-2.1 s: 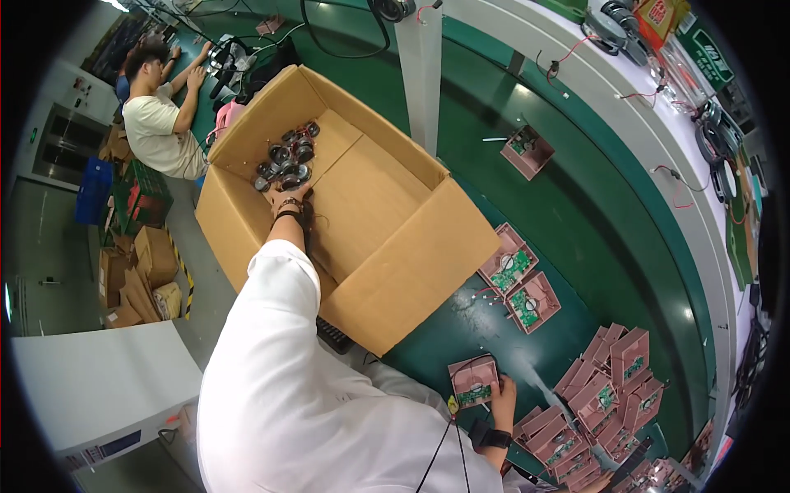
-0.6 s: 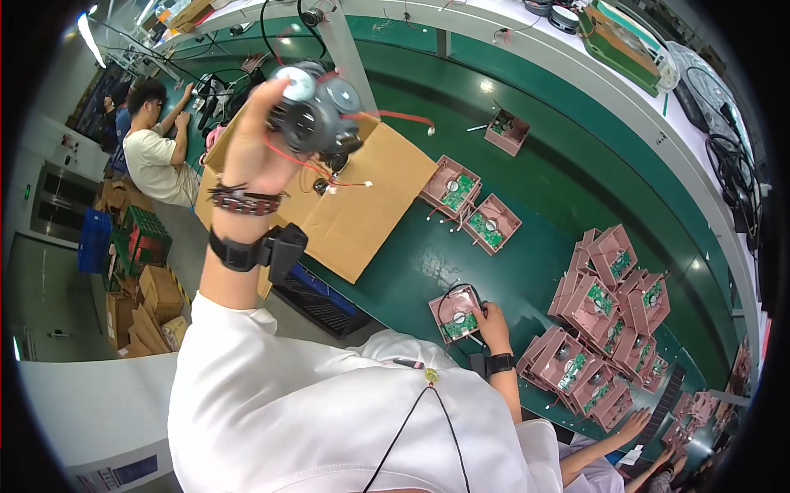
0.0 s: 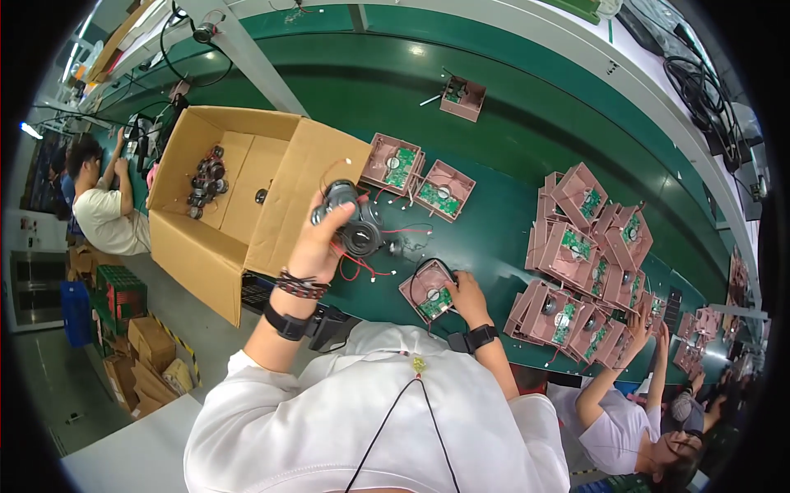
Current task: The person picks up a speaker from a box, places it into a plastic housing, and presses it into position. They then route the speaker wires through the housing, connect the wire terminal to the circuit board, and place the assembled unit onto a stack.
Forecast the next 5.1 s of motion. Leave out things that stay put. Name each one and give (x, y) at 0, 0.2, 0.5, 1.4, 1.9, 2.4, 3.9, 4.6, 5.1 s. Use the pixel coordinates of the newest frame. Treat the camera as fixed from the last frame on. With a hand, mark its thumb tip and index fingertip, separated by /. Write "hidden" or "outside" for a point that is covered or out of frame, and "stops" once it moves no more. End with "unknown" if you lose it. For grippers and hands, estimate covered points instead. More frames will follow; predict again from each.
bunch of black speakers: (351, 219) (368, 227) (372, 232) (373, 214) (369, 231) stops
pink housing with circuit board: (431, 292) (431, 287) (427, 270) (427, 270) (427, 270) (427, 270) (427, 270) (432, 277) (429, 292)
pink housing with circuit board: (463, 99) (463, 99) (463, 99) (504, 161) (497, 222) stops
round black speaker with wires: hidden hidden hidden hidden hidden (358, 262) (459, 320) (535, 346) (464, 293)
left hand: (348, 206)/(350, 185) (383, 224)/(360, 199) (391, 235)/(366, 216) (374, 239)/(363, 210) (358, 244)/(352, 227) (355, 242)/(360, 238) (446, 306)/(464, 287) (422, 262)/(431, 254) (405, 296)/(405, 284)
right hand: (447, 283)/(456, 276) (448, 279)/(456, 273) (455, 262)/(465, 253) (506, 195)/(510, 185) (491, 248)/(497, 241) (437, 308)/(440, 296) (449, 337)/(458, 307) (534, 359)/(540, 323) (460, 300)/(465, 279)

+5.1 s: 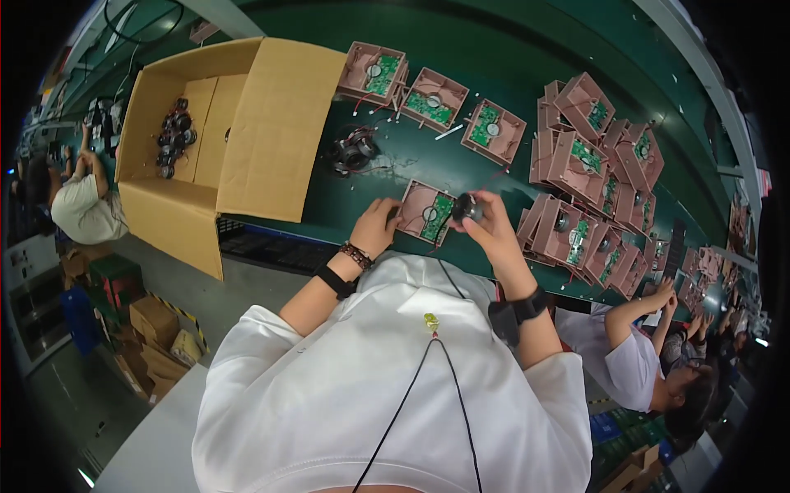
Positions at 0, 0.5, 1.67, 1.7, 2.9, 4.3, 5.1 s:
round black speaker with wires: (467, 208) (422, 199) (414, 197) (414, 197) hidden hidden (415, 201)
left hand: (400, 219)/(398, 206) (405, 226)/(397, 207) (410, 207)/(403, 190) (410, 206)/(404, 189) (447, 183)/(443, 179) (442, 198)/(437, 194) (408, 220)/(402, 197)
right hand: (464, 216)/(466, 193) (420, 214)/(429, 191) (418, 209)/(427, 192) (418, 209)/(427, 192) (491, 263)/(498, 263) (451, 199)/(453, 195) (448, 205)/(449, 201)

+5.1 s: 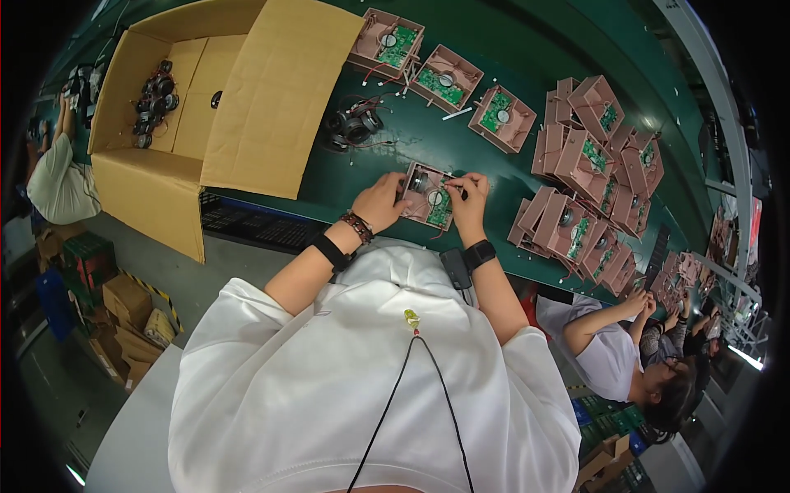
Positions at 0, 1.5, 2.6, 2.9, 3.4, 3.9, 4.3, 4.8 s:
pink housing with circuit board: (431, 196) (431, 196) (600, 170) stops
round black speaker with wires: (418, 182) (421, 183) (601, 154) stops
pink housing with circuit board: (446, 0) (446, 0) (446, 0) (446, 0) (475, 21) (453, 184) (446, 185) (446, 183)
left hand: (406, 201)/(401, 177) (416, 208)/(418, 172) (568, 146)/(564, 112) (504, 38)/(484, 18) (476, 17)/(466, 16) (431, 177)/(424, 172) (401, 166)/(397, 156) (348, 119)/(330, 114)
right hand: (447, 188)/(449, 185) (452, 180)/(450, 179) (556, 264)/(563, 256) (476, 266)/(478, 249) (476, 250)/(483, 236) (483, 211)/(488, 195) (456, 202)/(466, 196) (463, 205)/(467, 202)

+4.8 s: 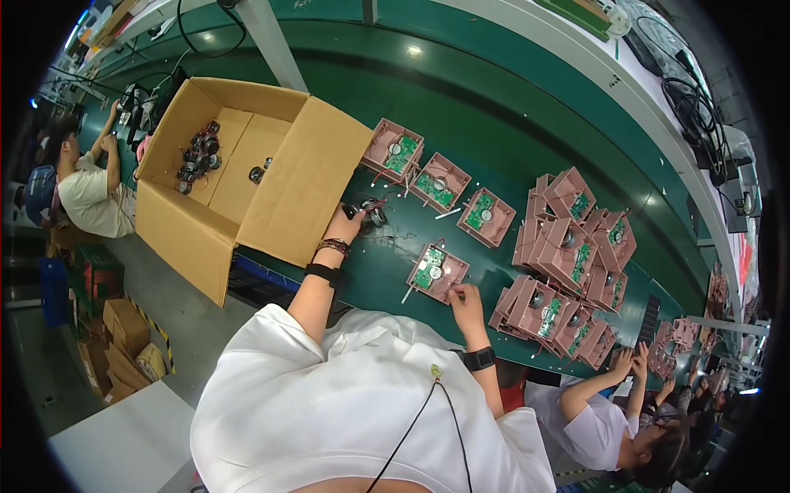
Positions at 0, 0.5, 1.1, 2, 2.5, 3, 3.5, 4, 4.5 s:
pink housing with circuit board: (438, 274) (439, 272) (439, 270) (444, 272) (439, 273) (435, 276) (427, 275) (419, 283) (411, 291)
round black speaker with wires: (351, 212) (352, 209) (357, 209) (447, 296) (460, 315) (481, 315) (459, 281) (470, 280) (430, 263)
left hand: (359, 211)/(345, 204) (346, 201)/(347, 202) (346, 206)/(362, 205) (426, 274)/(423, 275) (419, 279)/(417, 260) (411, 293)/(421, 283) (406, 280)/(405, 269) (454, 269)/(455, 253) (407, 270)/(404, 265)
right hand: (450, 292)/(454, 290) (444, 287)/(446, 284) (431, 287)/(434, 284) (431, 300)/(446, 281) (463, 318)/(462, 301) (475, 322)/(479, 299) (452, 293)/(463, 274) (467, 276)/(471, 267) (428, 260)/(433, 253)

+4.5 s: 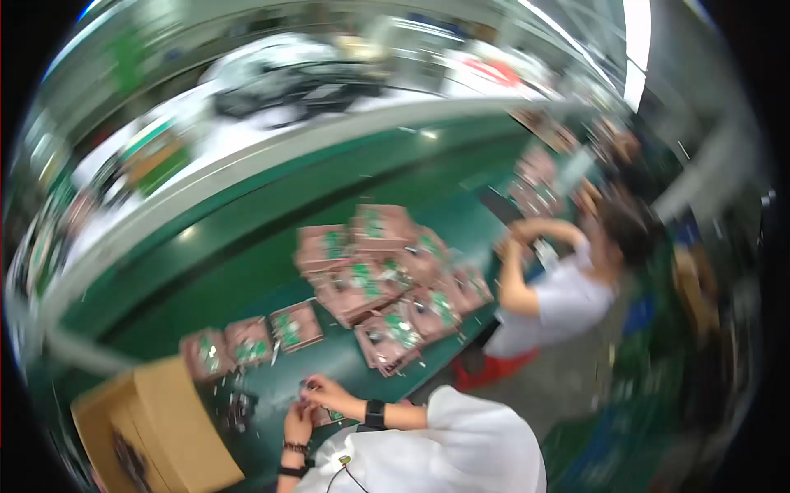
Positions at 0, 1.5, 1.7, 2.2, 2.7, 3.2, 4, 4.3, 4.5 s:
pink housing with circuit board: (327, 414) (333, 402) (328, 404) (323, 406) (312, 402) (325, 404) stops
round black speaker with wires: (306, 391) (333, 384) (327, 387) (317, 397) (318, 409) (323, 400) stops
left hand: (307, 406)/(303, 405) (325, 415)/(316, 412) (322, 413)/(310, 409) (326, 401)/(314, 388) (322, 412)/(317, 390) (325, 414)/(306, 404) (323, 410)/(307, 399) (317, 402)/(303, 390) (317, 400)/(306, 392)
right hand: (302, 391)/(302, 382) (335, 394)/(332, 375) (332, 396)/(327, 377) (326, 403)/(314, 385) (326, 417)/(310, 398) (329, 407)/(324, 390) stops

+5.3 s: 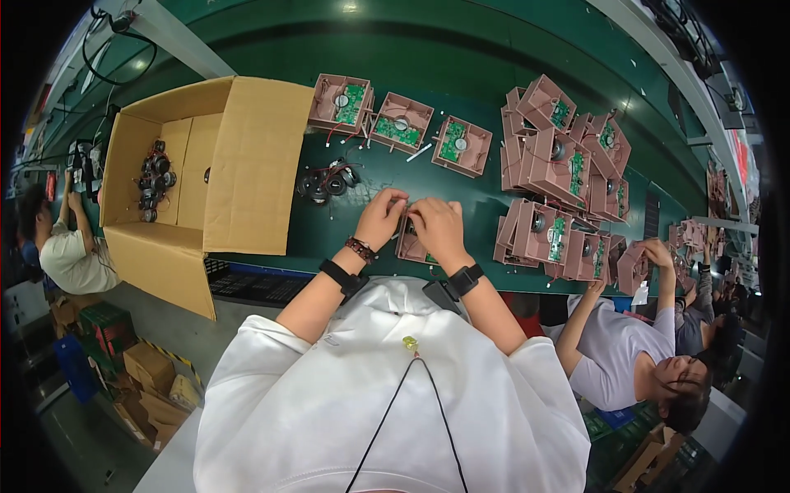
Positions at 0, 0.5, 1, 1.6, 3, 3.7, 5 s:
pink housing with circuit board: (417, 238) (417, 238) (417, 238) (428, 242) (424, 239) (424, 238) (503, 238)
round black speaker with wires: (419, 225) (421, 224) (421, 224) hidden (415, 227) (411, 226) (491, 228)
left hand: (403, 205)/(404, 195) (423, 200)/(431, 203) (426, 208)/(426, 210) (431, 221)/(425, 218) (408, 247)/(402, 220) (402, 238)/(395, 221) (484, 243)/(480, 220)
right hand: (413, 216)/(418, 212) (431, 211)/(434, 206) (438, 209)/(438, 205) (438, 222)/(440, 217) (438, 231)/(441, 229) (433, 232)/(436, 226) (560, 269)/(553, 261)

